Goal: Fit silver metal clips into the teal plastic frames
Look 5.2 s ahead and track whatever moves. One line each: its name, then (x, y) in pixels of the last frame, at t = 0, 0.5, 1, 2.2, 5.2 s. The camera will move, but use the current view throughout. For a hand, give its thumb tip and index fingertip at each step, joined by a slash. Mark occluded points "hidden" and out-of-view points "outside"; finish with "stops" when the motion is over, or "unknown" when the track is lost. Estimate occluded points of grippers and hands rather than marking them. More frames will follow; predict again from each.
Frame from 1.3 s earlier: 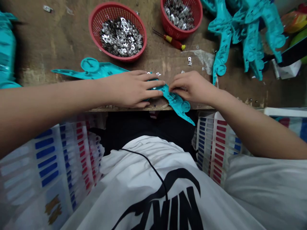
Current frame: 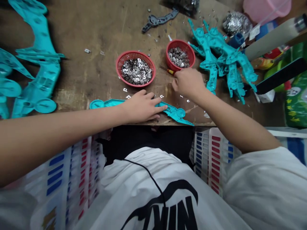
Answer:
teal plastic frame: (144, 107) (150, 107) (150, 108) (145, 109) (95, 79)
red and yellow screwdriver: (172, 72) (177, 104) (175, 108) (172, 113) (182, 97)
left hand: (157, 114)/(164, 107) (159, 106)/(169, 99) (156, 112)/(164, 110) (161, 113)/(165, 112) (101, 66)/(91, 58)
right hand: (174, 77)/(174, 78) (178, 105)/(176, 106) (178, 109)/(176, 110) (178, 113)/(174, 114) (191, 85)/(189, 74)

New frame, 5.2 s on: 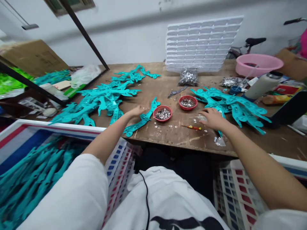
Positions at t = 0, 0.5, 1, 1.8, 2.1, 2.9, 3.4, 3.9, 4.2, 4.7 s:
teal plastic frame: (143, 119) (118, 82) (119, 92) (119, 92) hidden hidden hidden hidden hidden hidden
left hand: (147, 113)/(144, 111) (148, 100)/(138, 95) unknown
right hand: (199, 120)/(198, 113) (182, 121)/(182, 102) (180, 134)/(179, 129) (190, 101)/(190, 100) (190, 106)/(189, 105) (186, 131)/(183, 132) (185, 131)/(184, 134) (184, 132)/(184, 135) (183, 133)/(182, 135) (175, 128)/(174, 128)

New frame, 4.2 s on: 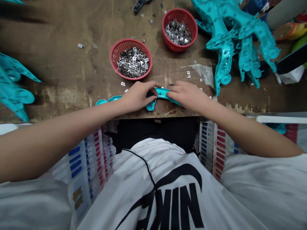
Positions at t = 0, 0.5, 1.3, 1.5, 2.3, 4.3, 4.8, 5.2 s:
teal plastic frame: (151, 98) (152, 101) (139, 94) (138, 92) (136, 91) (138, 94) (139, 94) (142, 94)
silver metal clip: hidden (165, 93) (167, 100) (163, 107) (159, 108) hidden (164, 106) (164, 106)
left hand: (154, 97)/(161, 90) (164, 96)/(161, 78) (159, 113)/(165, 112) (161, 112)/(166, 112) (158, 108)/(163, 112) (156, 101)/(165, 101) (156, 102)/(160, 104) (159, 108)/(162, 110)
right hand: (171, 96)/(168, 97) (162, 94)/(159, 93) (173, 96)/(170, 96) (171, 103)/(168, 105) (168, 102)/(166, 105) (176, 84)/(181, 83) (168, 94)/(164, 95) (165, 103)/(164, 105)

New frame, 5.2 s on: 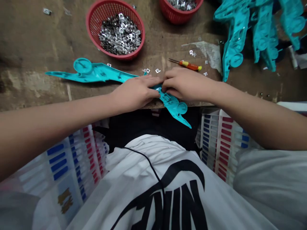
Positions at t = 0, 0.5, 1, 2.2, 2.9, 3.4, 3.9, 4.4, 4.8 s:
silver metal clip: hidden hidden hidden (193, 75) (194, 78) (167, 77) (170, 79) (166, 85) (164, 88)
left hand: (156, 96)/(160, 100) (156, 96)/(164, 95) (157, 92)/(166, 97) (147, 95)/(159, 93) (148, 95)/(159, 93) (158, 94)/(170, 85) (161, 91)/(172, 85) (151, 94)/(158, 92) (155, 95)/(163, 97)
right hand: (163, 91)/(162, 94) (166, 76)/(162, 78) (164, 82)/(159, 87) (183, 65)/(172, 56) (195, 87)/(195, 85) (164, 71)/(164, 78) (161, 77)/(159, 78) (170, 80)/(166, 85) (165, 91)/(164, 96)

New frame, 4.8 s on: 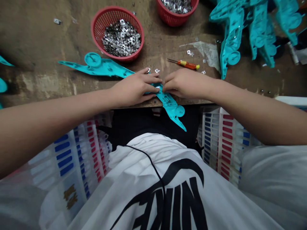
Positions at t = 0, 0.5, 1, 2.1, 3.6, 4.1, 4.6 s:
teal plastic frame: (134, 77) (133, 75) (133, 75) (132, 75) hidden hidden (129, 71)
right hand: (165, 90)/(164, 95) (163, 88)/(158, 91) (165, 93)/(161, 97) (164, 93)/(162, 98) (168, 94)/(166, 97) (168, 94)/(168, 96) (183, 60)/(186, 52)

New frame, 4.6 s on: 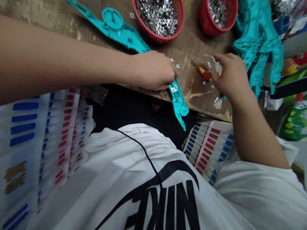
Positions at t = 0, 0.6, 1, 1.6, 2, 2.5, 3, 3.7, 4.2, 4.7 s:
teal plastic frame: (149, 53) (149, 68) (149, 70) (150, 73) (150, 75) (151, 75) (148, 75) (146, 83) stops
red and yellow screwdriver: (202, 72) (200, 66) (189, 80) (190, 80) (222, 59) (213, 61) (227, 29) stops
left hand: (169, 86)/(165, 87) (168, 75)/(176, 71) (167, 78)/(172, 73) unknown
right hand: (200, 69)/(203, 62) (192, 69)/(192, 64) (184, 86)/(180, 83) (186, 85)/(181, 89) (188, 69)/(188, 60) (190, 71)/(191, 55) (176, 90)/(172, 88) (175, 96)/(171, 96) (177, 95)/(169, 94) (177, 95)/(169, 92)

